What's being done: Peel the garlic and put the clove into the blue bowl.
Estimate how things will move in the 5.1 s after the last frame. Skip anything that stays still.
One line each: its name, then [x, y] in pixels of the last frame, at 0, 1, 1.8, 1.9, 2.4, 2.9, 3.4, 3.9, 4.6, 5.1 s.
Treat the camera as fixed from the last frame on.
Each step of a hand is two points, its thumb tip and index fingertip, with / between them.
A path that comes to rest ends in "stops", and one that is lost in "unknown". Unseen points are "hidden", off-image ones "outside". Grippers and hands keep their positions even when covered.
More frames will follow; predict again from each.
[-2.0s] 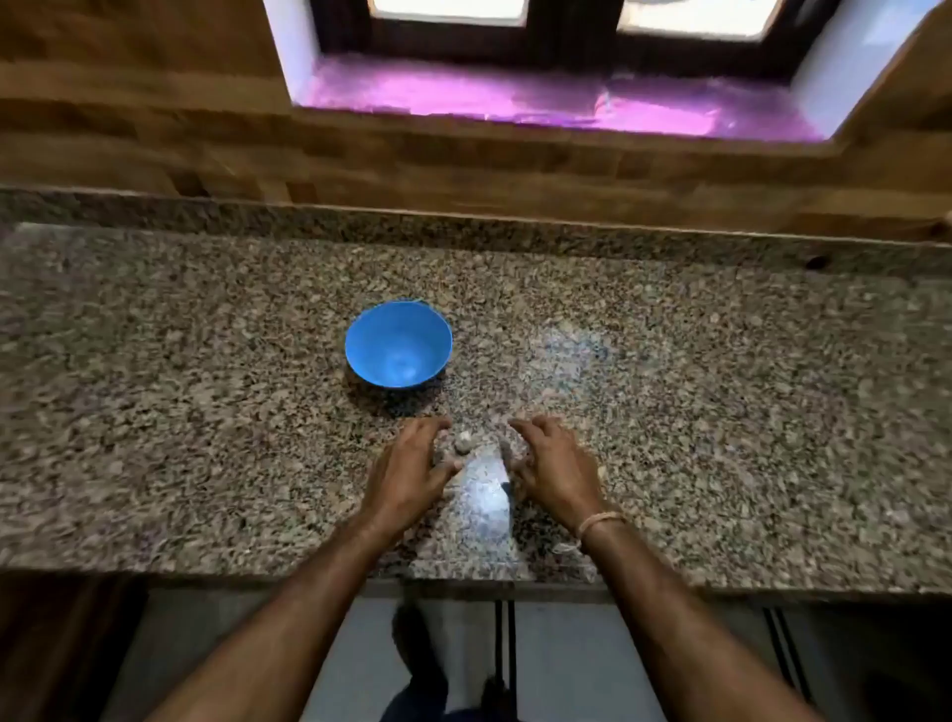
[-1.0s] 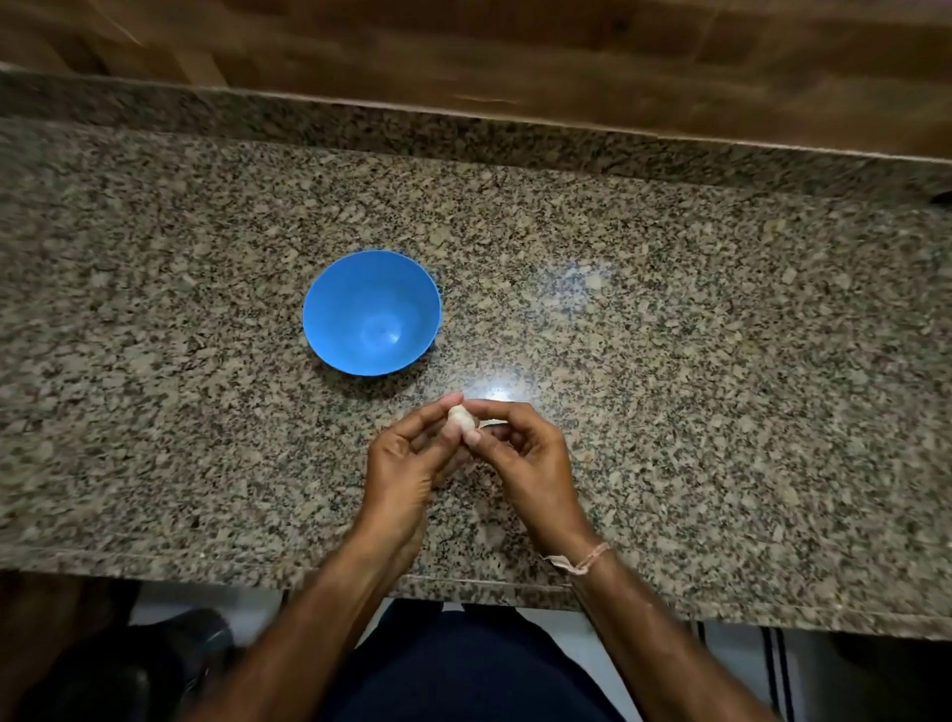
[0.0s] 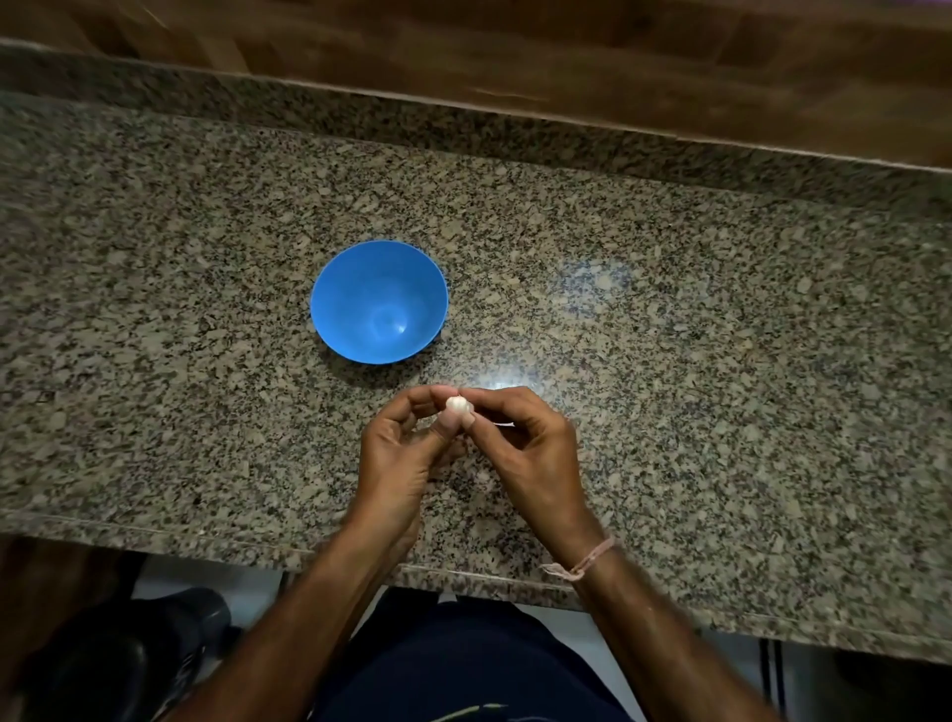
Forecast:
small garlic bulb: [458, 408] [421, 443] [438, 400] stops
single garlic clove: hidden hidden [456, 459] [456, 458] [446, 454] [440, 446] [439, 450] [437, 456] stops
left hand: [459, 411]/[454, 394] [419, 443]/[417, 435] [434, 448]/[424, 409] [427, 461]/[415, 434] [440, 449]/[441, 448] [436, 443]/[437, 439] [432, 446]/[436, 441] [436, 447]/[432, 449] [443, 448]/[437, 462] [439, 448]/[434, 469]
right hand: [467, 415]/[469, 392] [424, 440]/[420, 432] [456, 455]/[458, 454] [458, 454]/[458, 453] [448, 460]/[447, 457] [447, 444]/[450, 445] [447, 445]/[447, 446] [446, 455]/[448, 457] [452, 451]/[450, 478] [451, 451]/[451, 476]

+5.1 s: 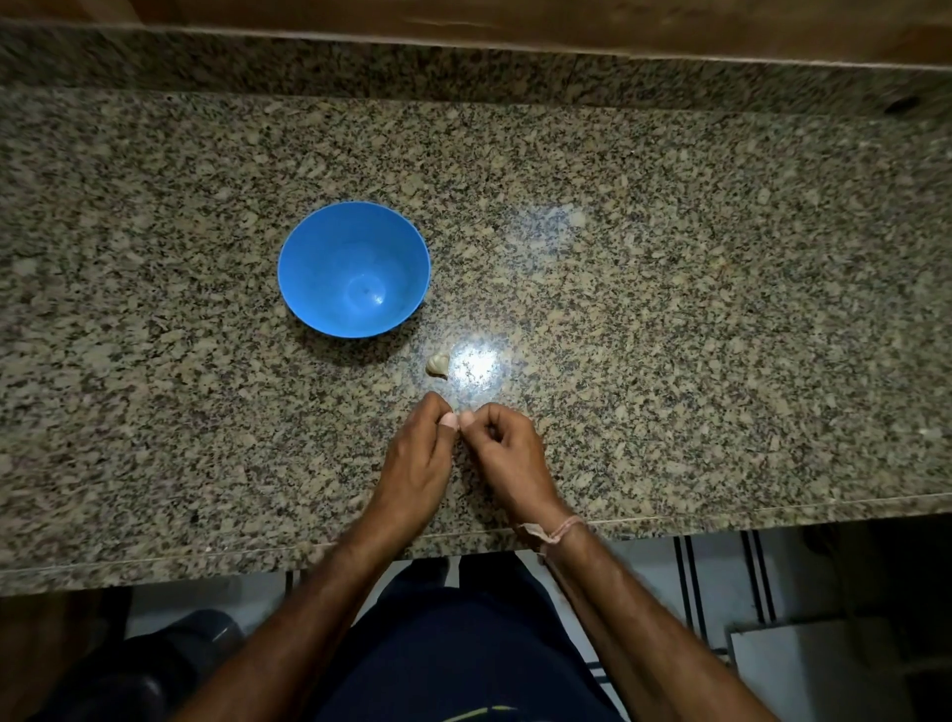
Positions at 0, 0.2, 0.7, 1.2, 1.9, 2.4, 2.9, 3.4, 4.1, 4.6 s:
left hand: [450, 412]/[448, 434] [454, 423]/[464, 438] [456, 407]/[455, 432] [448, 407]/[446, 437] [451, 404]/[445, 428] [443, 401]/[447, 433] [442, 397]/[451, 426] [448, 407]/[453, 421] [447, 400]/[453, 430] [460, 408]/[455, 409]
right hand: [462, 413]/[467, 438] [463, 416]/[469, 440] [461, 409]/[457, 427] [463, 410]/[464, 441] [457, 403]/[459, 431] [460, 409]/[464, 438] [455, 415]/[457, 422] [460, 410]/[464, 423] [458, 419]/[455, 410] [466, 411]/[469, 410]

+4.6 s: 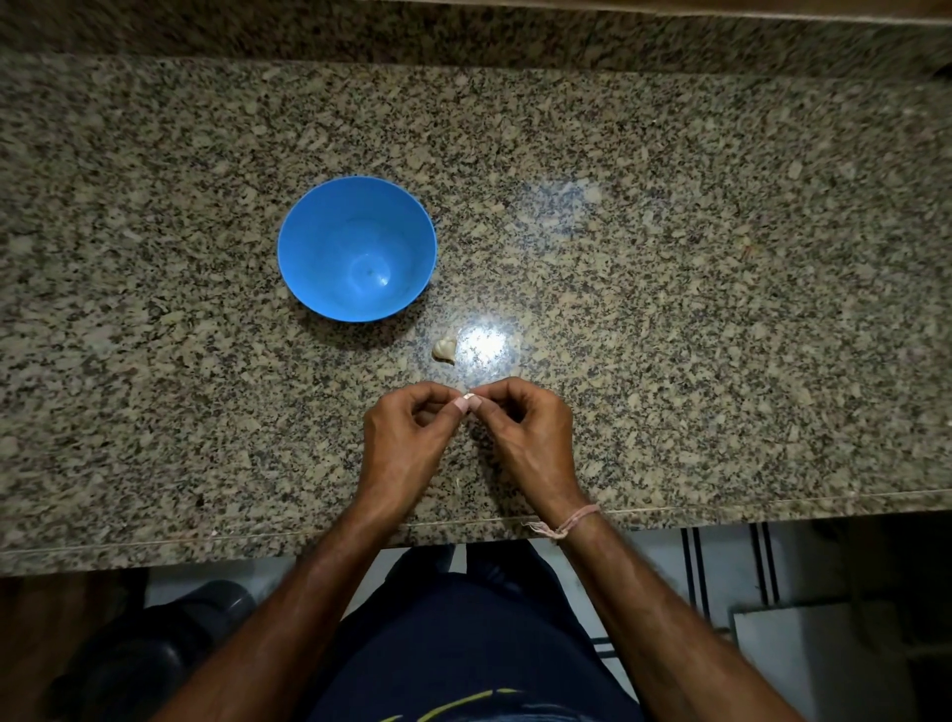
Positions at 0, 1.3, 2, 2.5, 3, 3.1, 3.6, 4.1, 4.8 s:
left hand: [466, 395]/[461, 396] [461, 398]/[463, 393] [459, 405]/[465, 406] [456, 411]/[471, 421] [466, 408]/[470, 406] [465, 405]/[469, 404] [465, 407]/[473, 410] [470, 400]/[475, 407] [469, 400]/[477, 416]
right hand: [473, 399]/[476, 398] [481, 405]/[478, 411] [473, 413]/[470, 404] [469, 407]/[468, 399] [479, 403]/[473, 405] [477, 404]/[472, 404] [481, 404]/[481, 400] [477, 405]/[474, 396] [493, 402]/[489, 393]

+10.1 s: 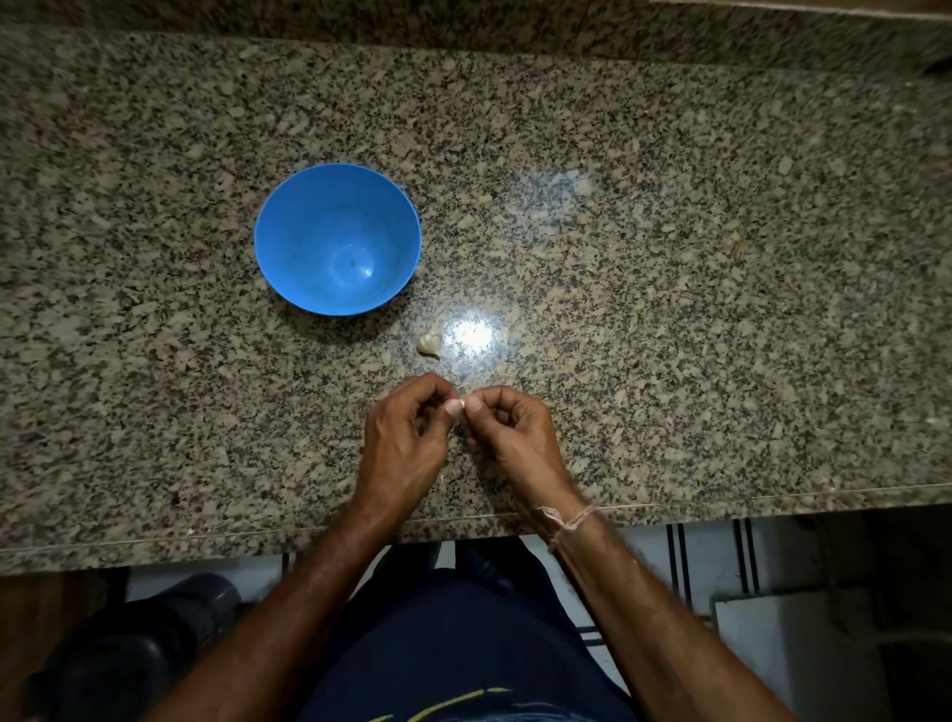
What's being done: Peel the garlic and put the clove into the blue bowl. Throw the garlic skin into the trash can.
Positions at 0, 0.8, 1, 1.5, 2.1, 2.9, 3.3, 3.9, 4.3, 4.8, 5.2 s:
single garlic clove: [461, 403] [462, 412] [470, 409] [474, 399] [470, 395] [468, 392] [477, 389] [468, 395] [464, 397] [458, 398] [399, 395]
papery garlic skin: hidden hidden hidden hidden hidden hidden [500, 470] [500, 470] [500, 470] [486, 436] [475, 409]
left hand: [453, 400]/[453, 410] [454, 403]/[458, 427] [456, 390]/[459, 419] [469, 400]/[472, 399] [463, 391]/[469, 389] [459, 391]/[462, 392] [463, 394]/[454, 397] [461, 396]/[463, 393] [439, 413]/[429, 382] [456, 397]/[454, 403] [441, 426]/[438, 434]
right hand: [469, 399]/[464, 410] [470, 392]/[477, 416] [468, 399]/[474, 426] [476, 382]/[473, 419] [478, 402]/[474, 387] [472, 396]/[473, 386] [487, 392]/[485, 385] [476, 394]/[472, 399] [499, 402]/[495, 375] [497, 424]/[502, 382] [470, 397]/[473, 396]

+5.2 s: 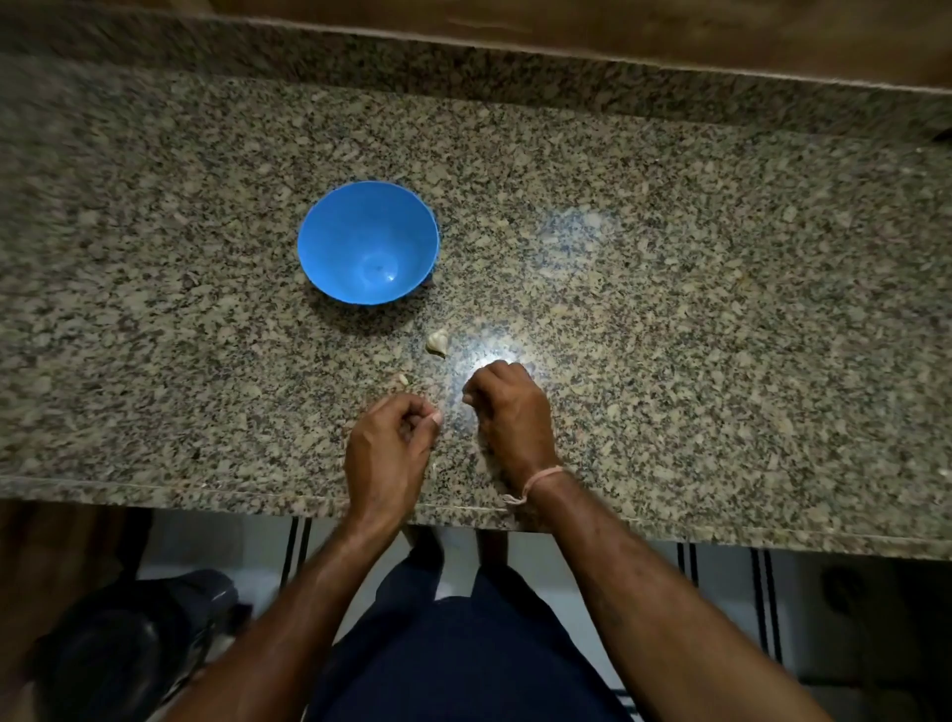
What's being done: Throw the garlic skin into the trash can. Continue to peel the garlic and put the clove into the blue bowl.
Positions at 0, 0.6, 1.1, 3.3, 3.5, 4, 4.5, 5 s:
single garlic clove: [402, 380] [402, 380] [402, 380] [402, 380] [402, 380] [402, 380] [402, 380] [369, 297]
papery garlic skin: [469, 399] [375, 467] hidden hidden hidden hidden hidden hidden
left hand: [437, 413]/[433, 419] [348, 470]/[347, 479] outside outside outside [171, 575]/[152, 534] [397, 404]/[393, 366] [364, 292]/[363, 290]
right hand: [468, 393]/[471, 392] [384, 446]/[385, 465] outside outside outside [220, 566]/[226, 519] [458, 389]/[470, 336] [454, 385]/[466, 327]

